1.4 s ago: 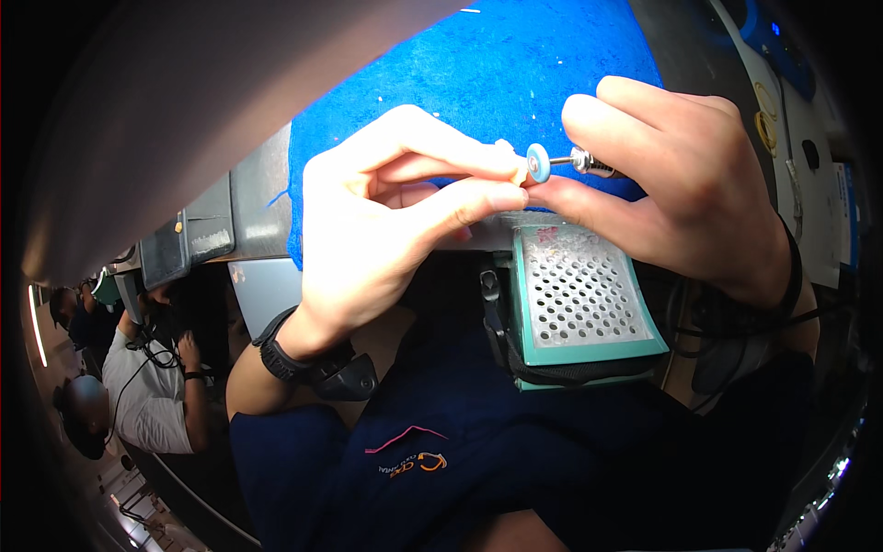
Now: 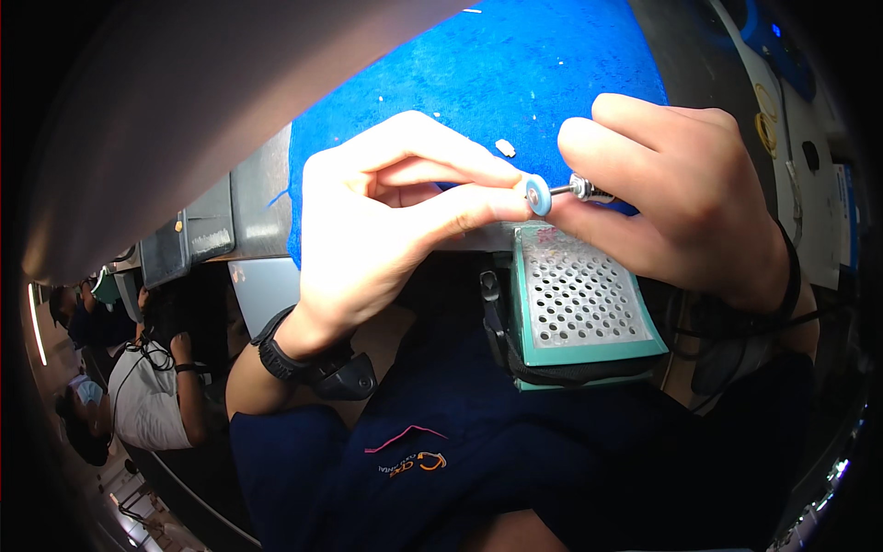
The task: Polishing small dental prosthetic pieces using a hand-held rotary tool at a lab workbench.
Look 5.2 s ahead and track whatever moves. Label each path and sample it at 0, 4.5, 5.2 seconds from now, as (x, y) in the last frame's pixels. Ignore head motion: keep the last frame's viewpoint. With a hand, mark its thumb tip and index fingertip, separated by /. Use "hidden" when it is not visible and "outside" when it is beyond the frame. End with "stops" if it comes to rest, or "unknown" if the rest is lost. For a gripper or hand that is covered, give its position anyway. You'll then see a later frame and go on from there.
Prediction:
hand-held rotary tool with polishing wheel: (590, 189) (708, 117) (708, 117)
small tooth-coloured dental prosthetic piece: (521, 189) (490, 123) hidden
right hand: (574, 194)/(593, 157) (512, 135)/(509, 123) (528, 149)/(528, 141)

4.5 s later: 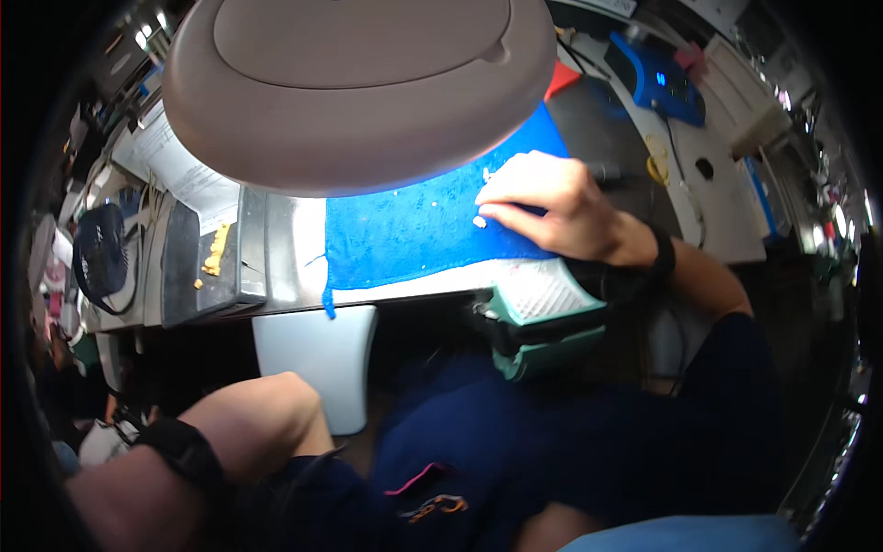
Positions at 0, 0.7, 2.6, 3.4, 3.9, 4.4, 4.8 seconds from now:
small tooth-coloured dental prosthetic piece: (479, 203) hidden hidden hidden hidden (492, 169) hidden
left hand: (167, 368)/(193, 345) (432, 82)/(439, 85) (425, 117)/(429, 126) (381, 193)/(386, 215) unknown
right hand: (492, 210)/(491, 202) (503, 216)/(503, 211) (478, 215)/(474, 203) (495, 221)/(489, 206) (497, 219)/(490, 205) (508, 177)/(504, 167) (492, 193)/(486, 180)

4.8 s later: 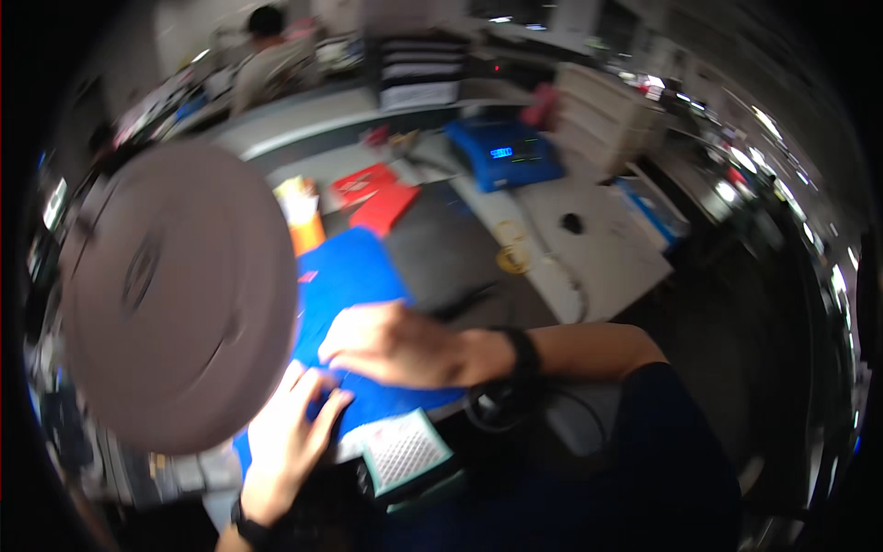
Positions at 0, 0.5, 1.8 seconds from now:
left hand: (348, 399)/(332, 391) (339, 399)/(331, 385) (331, 385)/(325, 372)
right hand: (343, 365)/(334, 355) (329, 381)/(321, 374) (344, 371)/(331, 362)

